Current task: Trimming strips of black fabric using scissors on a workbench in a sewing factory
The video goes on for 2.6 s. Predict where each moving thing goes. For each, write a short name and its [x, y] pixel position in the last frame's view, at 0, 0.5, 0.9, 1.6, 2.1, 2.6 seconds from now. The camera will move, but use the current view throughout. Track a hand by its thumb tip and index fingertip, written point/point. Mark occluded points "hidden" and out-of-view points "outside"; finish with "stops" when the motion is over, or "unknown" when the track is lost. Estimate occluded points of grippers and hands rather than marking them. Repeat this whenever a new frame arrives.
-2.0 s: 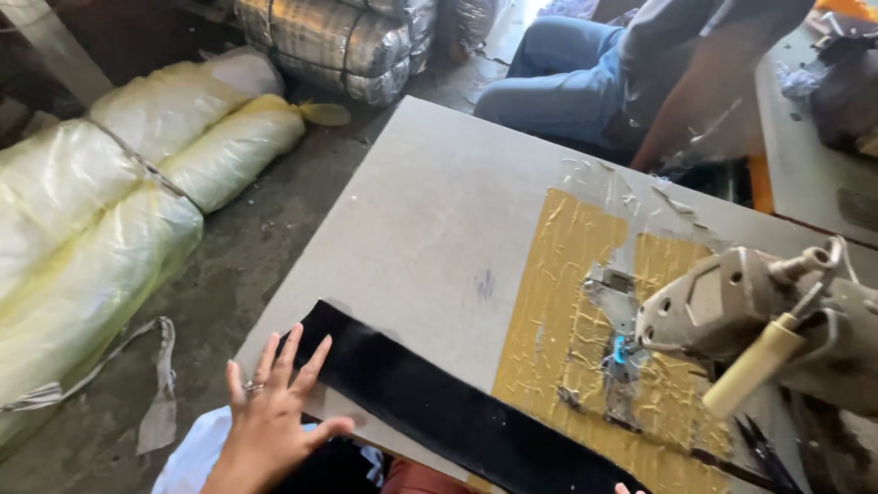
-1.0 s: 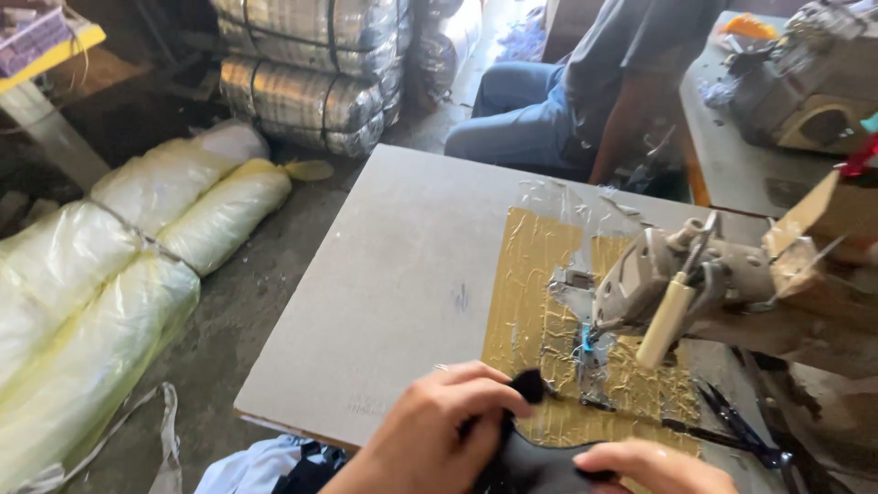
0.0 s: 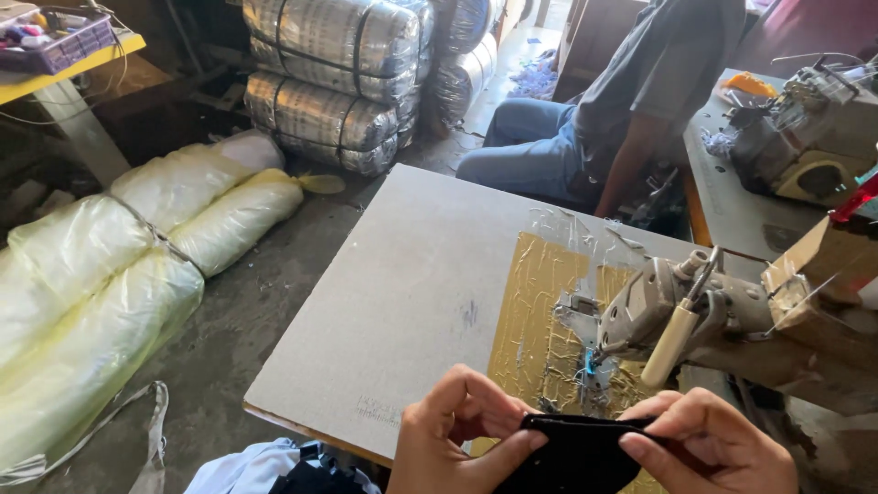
black fabric strip: [576, 453] [611, 436] [502, 396] [485, 394] [485, 393] [497, 413]
left hand: [544, 435]/[516, 412] [555, 419]/[585, 438] [450, 320]/[460, 315] [443, 331]/[448, 325] [443, 330]/[448, 326] [508, 372]/[480, 326]
right hand: [626, 440]/[652, 447] [579, 473]/[594, 445] [524, 456]/[538, 411] [510, 449]/[520, 418] [488, 487]/[488, 457] [499, 493]/[488, 462]

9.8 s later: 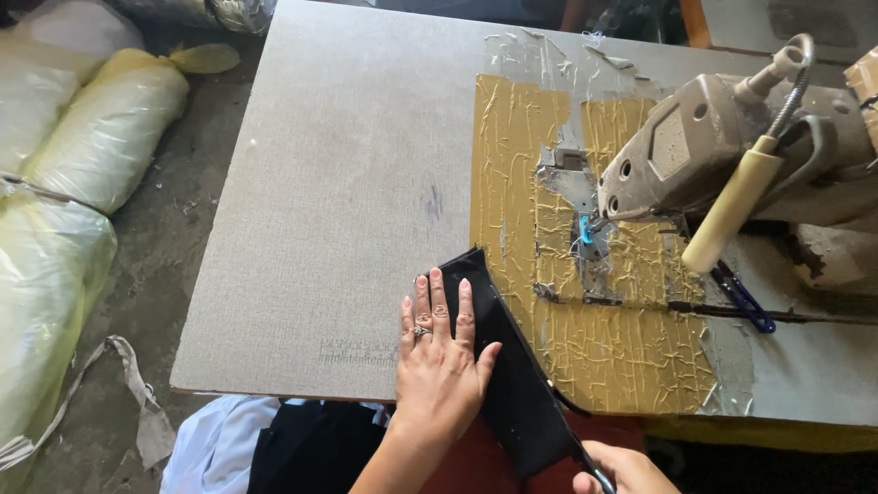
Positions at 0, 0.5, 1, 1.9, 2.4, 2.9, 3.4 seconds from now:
large black-handled scissors: [579, 450] [580, 455] [579, 450] [580, 453] [573, 437] [574, 436] [566, 413]
left hand: [498, 346]/[465, 283] [502, 352]/[478, 287] [502, 352]/[479, 288] [510, 358]/[469, 290] [516, 371]/[475, 299] stops
right hand: [567, 475]/[555, 469] [584, 483]/[556, 460] [581, 484]/[558, 460] [580, 492]/outside [575, 471]/[573, 473] [577, 471]/[590, 483] [563, 443]/[560, 450]

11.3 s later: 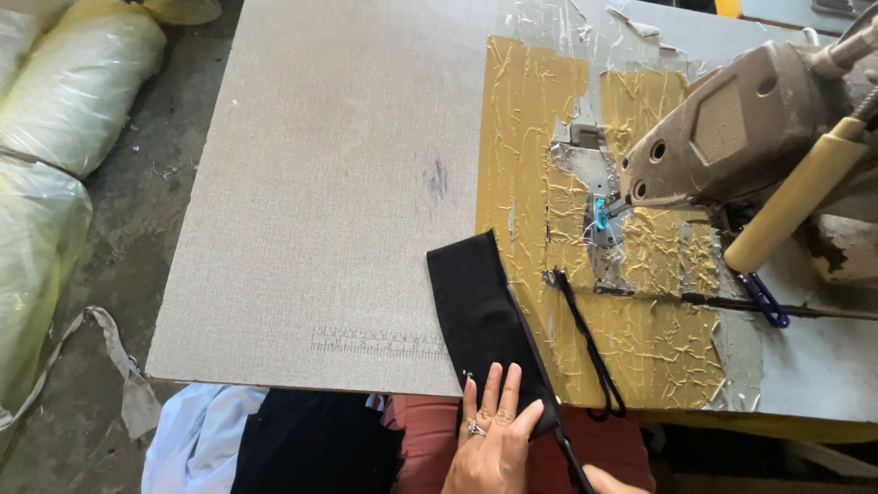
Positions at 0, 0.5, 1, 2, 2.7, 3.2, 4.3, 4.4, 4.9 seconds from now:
black fabric strip: [488, 336] [489, 336] [494, 342] [494, 341] [491, 339] [489, 341] [487, 359] [489, 365] [501, 377]
large black-handled scissors: hidden hidden [568, 446] [547, 401] [556, 404] [556, 401] [553, 392] [553, 390] [595, 375]
left hand: [530, 423]/[543, 398] [533, 428]/[547, 404] [536, 437]/[549, 414] [509, 352]/[471, 282] [526, 367]/[475, 295] [525, 368]/[473, 296] [524, 379]/[472, 305] [523, 380]/[472, 306] [519, 366]/[495, 298]

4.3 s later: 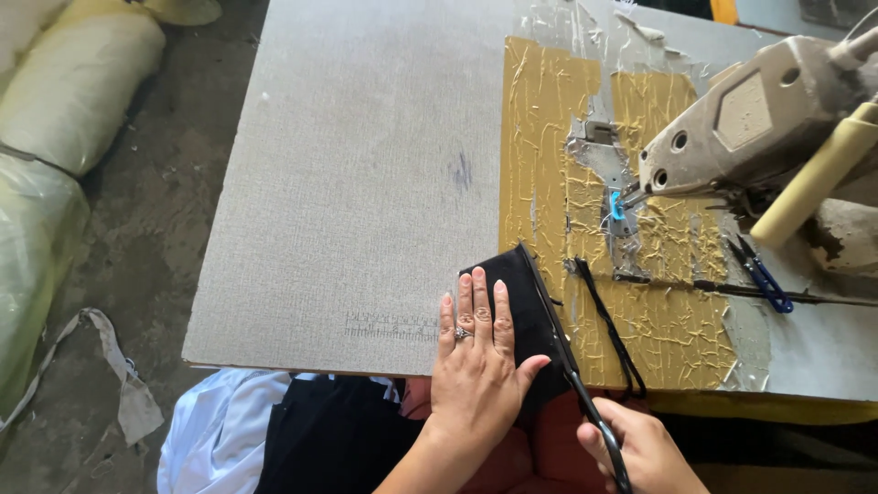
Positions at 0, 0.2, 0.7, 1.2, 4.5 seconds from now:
black fabric strip: [521, 332] [524, 337] [534, 350] [485, 271] [432, 78]
large black-handled scissors: [572, 373] [573, 370] [610, 358] hidden hidden
left hand: [549, 357]/[500, 285] [548, 358]/[500, 287] [543, 346]/[521, 279] [473, 167]/[462, 111] [253, 468]/[247, 467]
right hand: [579, 428]/[594, 445] [575, 421]/[600, 442] [618, 416]/[624, 433] unknown

